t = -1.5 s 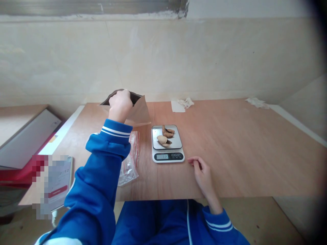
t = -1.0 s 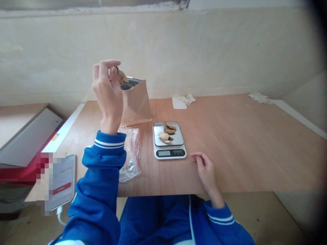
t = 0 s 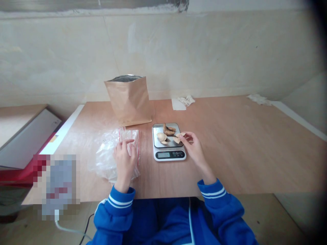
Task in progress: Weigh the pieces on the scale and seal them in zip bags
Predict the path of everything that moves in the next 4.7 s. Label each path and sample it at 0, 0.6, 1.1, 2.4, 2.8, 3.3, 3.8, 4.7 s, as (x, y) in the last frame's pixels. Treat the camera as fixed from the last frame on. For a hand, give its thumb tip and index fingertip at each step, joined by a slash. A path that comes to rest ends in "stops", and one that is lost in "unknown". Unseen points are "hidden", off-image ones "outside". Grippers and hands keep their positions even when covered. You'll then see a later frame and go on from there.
clear zip bag with red seal: (117, 154) (117, 154) (117, 154) (120, 147) (144, 151) (140, 150) (149, 150) (138, 144)
left hand: (132, 146)/(134, 141) (132, 151)/(132, 145) (132, 151)/(132, 145) (127, 152)/(126, 148) (145, 158)/(148, 148) (130, 160)/(126, 147) (145, 162)/(142, 148) (125, 146)/(123, 138)
right hand: (180, 136)/(182, 134) (191, 142)/(189, 140) (190, 145)/(186, 146) (173, 154)/(168, 154) (153, 154)/(155, 157) (154, 153)/(156, 154) (145, 157)/(151, 158) (177, 140)/(175, 135)

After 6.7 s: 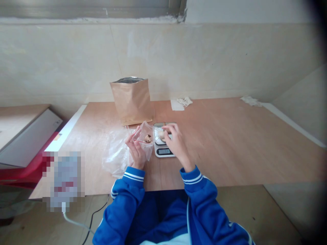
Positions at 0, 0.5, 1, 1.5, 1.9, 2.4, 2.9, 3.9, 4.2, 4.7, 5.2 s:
clear zip bag with red seal: (144, 140) (144, 141) (145, 141) (142, 142) (143, 142) (146, 146) (143, 146) (142, 143) (145, 145) (150, 158) (159, 153)
pale rounded dried peel piece: (161, 135) (165, 137) (151, 131) (145, 140) (145, 142) (148, 144) (146, 144) (143, 144) (145, 150) (149, 163) (161, 157)
curved brown dried peel piece: (169, 128) (169, 128) (169, 128) (169, 128) (166, 130) (157, 129) (148, 138) (143, 137) (145, 139) hidden hidden
left hand: (136, 142)/(135, 134) (135, 142)/(135, 135) (136, 142)/(135, 135) (132, 141)/(133, 135) (127, 143)/(130, 138) (133, 145)/(134, 140) (132, 145)/(134, 140) (126, 147)/(127, 140) (129, 153)/(131, 145) (135, 147)/(140, 147) (145, 149)/(146, 149)
right hand: (166, 131)/(161, 129) (163, 137)/(161, 134) (149, 128)/(149, 128) (151, 126)/(147, 125) (164, 131)/(161, 125) (160, 124)/(158, 127) (146, 131)/(149, 129) (144, 154)/(145, 146) (153, 147)/(149, 148) (172, 155)/(168, 156) (178, 149)/(179, 143)

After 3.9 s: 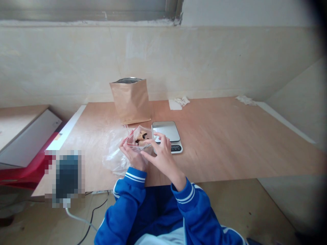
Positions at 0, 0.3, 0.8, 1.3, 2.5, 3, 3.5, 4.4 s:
clear zip bag with red seal: (141, 141) (144, 143) (150, 155) (158, 150) (162, 154) stops
pale rounded dried peel piece: (142, 142) (144, 147) (149, 159) (160, 154) (165, 158) (165, 159) stops
left hand: (126, 145)/(127, 138) (129, 150)/(131, 142) (135, 145)/(139, 145) (144, 147)/(146, 146) (145, 148)/(145, 149) (145, 148)/(145, 150) (144, 149)/(144, 149) (147, 150)/(145, 150)
right hand: (143, 151)/(144, 144) (152, 144)/(148, 145) (170, 151)/(166, 152) (175, 146)/(177, 141) (184, 147)/(179, 147) (182, 147)/(179, 148) (184, 147)/(178, 146) (178, 148)/(177, 149)

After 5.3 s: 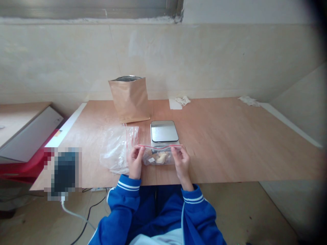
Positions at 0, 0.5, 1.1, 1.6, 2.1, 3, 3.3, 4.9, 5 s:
clear zip bag with red seal: (159, 156) (159, 156) (159, 156) (159, 157) (159, 158) (158, 159) (158, 162) (160, 157) (170, 150)
pale rounded dried peel piece: (161, 159) (161, 159) (161, 160) (160, 159) (160, 160) (159, 162) (159, 164) (163, 161) (174, 154)
left hand: (144, 148)/(144, 148) (146, 149)/(147, 151) (148, 150)/(148, 149) (149, 152)/(149, 150) (150, 153)/(150, 153) (153, 153)/(153, 153) (153, 156)/(153, 155) (148, 146)/(158, 150) (139, 140)/(151, 140)
right hand: (173, 148)/(170, 149) (173, 149)/(171, 150) (172, 149)/(170, 149) (168, 151)/(167, 151) (169, 151)/(169, 152) (165, 153)/(165, 155) (165, 155)/(162, 155) (166, 149)/(164, 152) (180, 141)/(177, 142)

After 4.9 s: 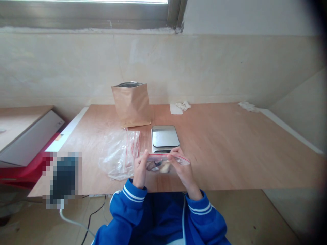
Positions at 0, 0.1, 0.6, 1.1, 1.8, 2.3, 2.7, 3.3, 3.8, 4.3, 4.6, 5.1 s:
brown kraft paper pouch: (131, 105) (131, 105) (131, 105) (131, 105) (139, 120) (144, 132) (144, 131) (142, 132) (142, 132) (142, 131) (142, 130) (142, 126)
clear zip bag with red seal: (162, 163) (172, 157) (198, 141) (199, 131) (197, 128) stops
pale rounded dried peel piece: (165, 167) (176, 160) (201, 140) (201, 135) (200, 128) stops
bunch of brown dried peel: hidden hidden hidden hidden hidden hidden hidden hidden hidden (150, 138) (161, 140) (169, 136)
pale curled dried peel piece: hidden hidden hidden hidden hidden hidden hidden hidden hidden hidden (171, 139) (176, 131)
left hand: (150, 152)/(159, 156) (141, 146)/(153, 146) (134, 127)/(112, 118) (132, 125)/(123, 119) (129, 127)/(124, 123) (131, 128)/(126, 119) (132, 128)/(130, 119) (129, 126)/(129, 120) (129, 127)/(129, 120) (129, 127)/(128, 120) (129, 126)/(127, 120) (127, 126)/(125, 122)
right hand: (168, 155)/(165, 158) (182, 147)/(179, 148) (203, 129)/(217, 124) (188, 133)/(195, 127) (145, 131)/(142, 130) (144, 138)/(139, 128) (140, 133)/(137, 122) (141, 141)/(136, 131) (147, 145)/(139, 136) (150, 145)/(142, 148) (163, 145)/(164, 146) (167, 129)/(170, 130)

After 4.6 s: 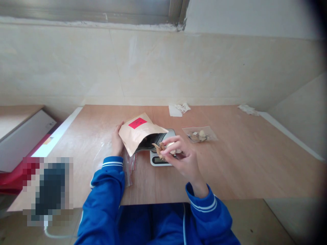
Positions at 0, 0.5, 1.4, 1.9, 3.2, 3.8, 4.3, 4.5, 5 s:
brown kraft paper pouch: (139, 133) (139, 129) (139, 128) (140, 128) (139, 126) (127, 110) stops
bunch of brown dried peel: (161, 150) (169, 142) (164, 143) stops
pale curled dried peel piece: (172, 148) (177, 136) (175, 135) (174, 134) (176, 131) (166, 137) stops
left hand: (126, 130)/(124, 122) (123, 129)/(122, 124) (125, 131)/(122, 125) (124, 131)/(122, 125) (127, 132)/(122, 124) (124, 128)/(118, 124) (126, 128)/(116, 122) (123, 128)/(112, 121) (129, 127)/(106, 118)
right hand: (163, 154)/(164, 155) (167, 134)/(170, 134) (169, 128)/(166, 128) (169, 134)/(166, 126) (172, 135)/(176, 127) (179, 132)/(172, 131) (186, 136)/(179, 136) (186, 137)/(179, 137) (185, 140)/(178, 139)

